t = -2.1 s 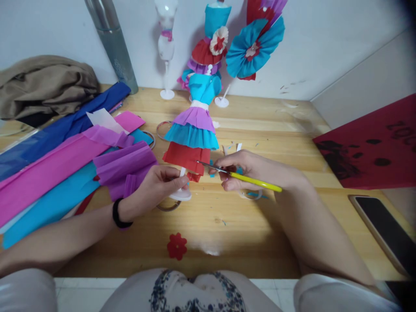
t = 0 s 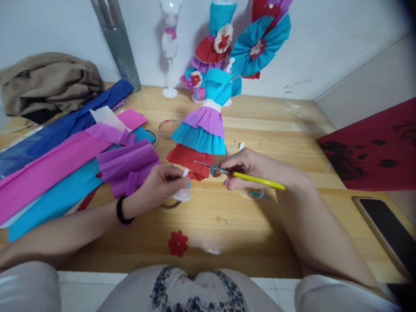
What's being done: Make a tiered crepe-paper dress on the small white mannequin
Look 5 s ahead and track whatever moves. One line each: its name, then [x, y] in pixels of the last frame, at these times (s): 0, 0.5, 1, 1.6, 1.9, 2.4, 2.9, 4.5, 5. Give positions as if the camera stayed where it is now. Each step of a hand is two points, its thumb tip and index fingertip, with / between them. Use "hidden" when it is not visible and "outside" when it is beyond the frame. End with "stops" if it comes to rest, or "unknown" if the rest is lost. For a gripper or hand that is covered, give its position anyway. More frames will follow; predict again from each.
small white mannequin in tiered crepe-paper dress: [202, 133] [202, 134] [201, 134] [201, 134] [197, 131] [192, 127] [199, 128] [207, 137] [205, 136]
left hand: [194, 181]/[180, 192] [194, 181]/[180, 192] [195, 181]/[182, 193] [196, 184]/[187, 192] [195, 183]/[185, 192] [195, 181]/[186, 190] [197, 185]/[185, 194] [200, 191]/[186, 200] [200, 190]/[189, 199]

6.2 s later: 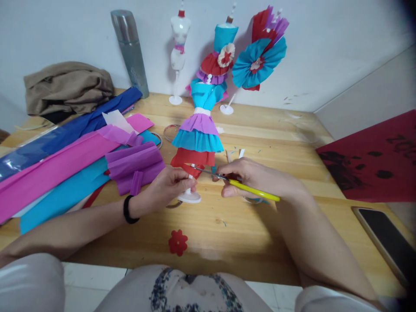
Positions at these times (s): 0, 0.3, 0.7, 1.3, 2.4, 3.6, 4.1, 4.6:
small white mannequin in tiered crepe-paper dress: [198, 138] [194, 137] [193, 136] [206, 142] [210, 144] [202, 140] [205, 142] [207, 145]
left hand: [196, 182]/[192, 193] [197, 180]/[194, 191] [197, 183]/[184, 192] [201, 189]/[187, 198] stops
right hand: [215, 196]/[227, 188] [212, 194]/[228, 187] [214, 196]/[224, 190] [212, 197]/[216, 191] [214, 198]/[211, 190] [218, 202]/[220, 190] [221, 203]/[213, 189] [220, 204]/[212, 191]

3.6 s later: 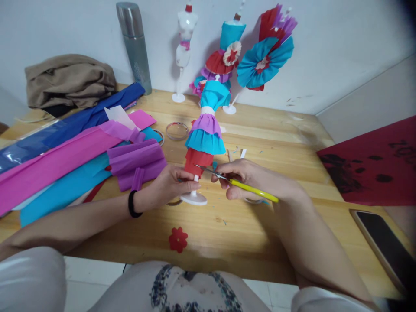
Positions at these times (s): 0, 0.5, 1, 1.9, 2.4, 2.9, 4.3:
small white mannequin in tiered crepe-paper dress: [205, 138] [209, 140] [211, 143] [210, 143] [201, 137] [199, 133] [191, 131]
yellow-handled scissors: [235, 183] [238, 184] [236, 186] [236, 185] [255, 185] [282, 184] [244, 182]
left hand: [203, 187]/[190, 193] [203, 189]/[191, 193] [203, 189]/[192, 195] [201, 188]/[191, 195] [201, 184]/[189, 191] [201, 181]/[194, 190] [196, 167]/[192, 179]
right hand: [221, 200]/[222, 189] [225, 201]/[215, 187] [224, 203]/[214, 189] [220, 202]/[220, 192] [237, 201]/[241, 195] [257, 197]/[267, 190] [230, 198]/[230, 185]

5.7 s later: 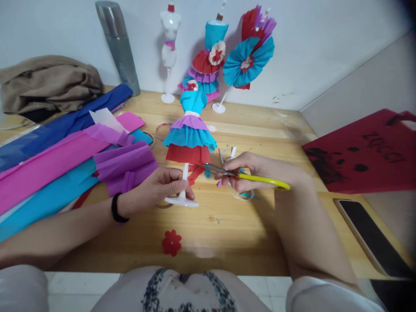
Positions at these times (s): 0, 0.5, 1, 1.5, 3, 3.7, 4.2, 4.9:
small white mannequin in tiered crepe-paper dress: [190, 138] [186, 134] [176, 130] [151, 114] [178, 135] [181, 138] [186, 140] [187, 143]
yellow-handled scissors: [243, 176] [254, 173] [233, 158] [223, 154] [191, 192] stops
left hand: [195, 185]/[191, 199] [191, 179]/[188, 192] [182, 172]/[185, 184] [174, 153]/[177, 163] [189, 179]/[189, 190] [190, 182]/[185, 190] [190, 185]/[181, 192] [197, 190]/[186, 196]
right hand: [230, 189]/[227, 190] [239, 190]/[228, 185] [212, 171]/[218, 158] [202, 157]/[208, 152] [198, 167]/[193, 155] [201, 159]/[210, 175] [195, 160]/[205, 185] [188, 176]/[186, 189]

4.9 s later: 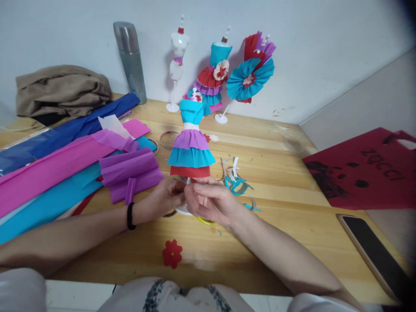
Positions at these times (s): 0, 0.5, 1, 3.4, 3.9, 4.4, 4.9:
small white mannequin in tiered crepe-paper dress: [191, 152] [189, 150] [182, 146] [200, 138] [204, 132] [195, 140] [184, 116]
left hand: [200, 200]/[189, 204] [197, 194]/[189, 201] [190, 185]/[191, 194] [188, 188]/[185, 193] [172, 153]/[171, 173] [198, 195]/[194, 199] [186, 172]/[183, 178]
right hand: [194, 185]/[191, 198] [193, 186]/[189, 191] [195, 182]/[184, 166] [183, 183]/[189, 187] [190, 170]/[182, 169] unknown

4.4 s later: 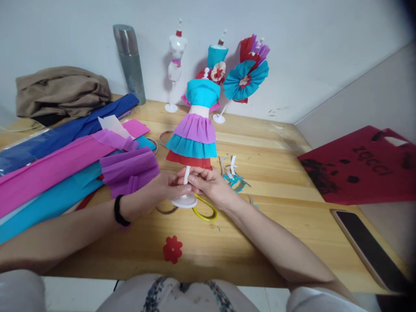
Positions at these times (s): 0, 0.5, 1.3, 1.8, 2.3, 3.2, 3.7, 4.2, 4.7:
small white mannequin in tiered crepe-paper dress: [194, 139] [184, 116] [178, 123] [185, 128] [195, 138] [198, 142] stops
yellow-handled scissors: [193, 197] [193, 197] [208, 182] [231, 174] [229, 178] [228, 180] [230, 179] [234, 181] [230, 181]
left hand: [197, 191]/[193, 195] [186, 169]/[183, 176] [183, 167]/[178, 170] [186, 173]/[182, 177] [190, 183]/[187, 182] [190, 185]/[186, 185] [191, 185]/[185, 187] [193, 186]/[186, 190] [195, 185]/[189, 189]

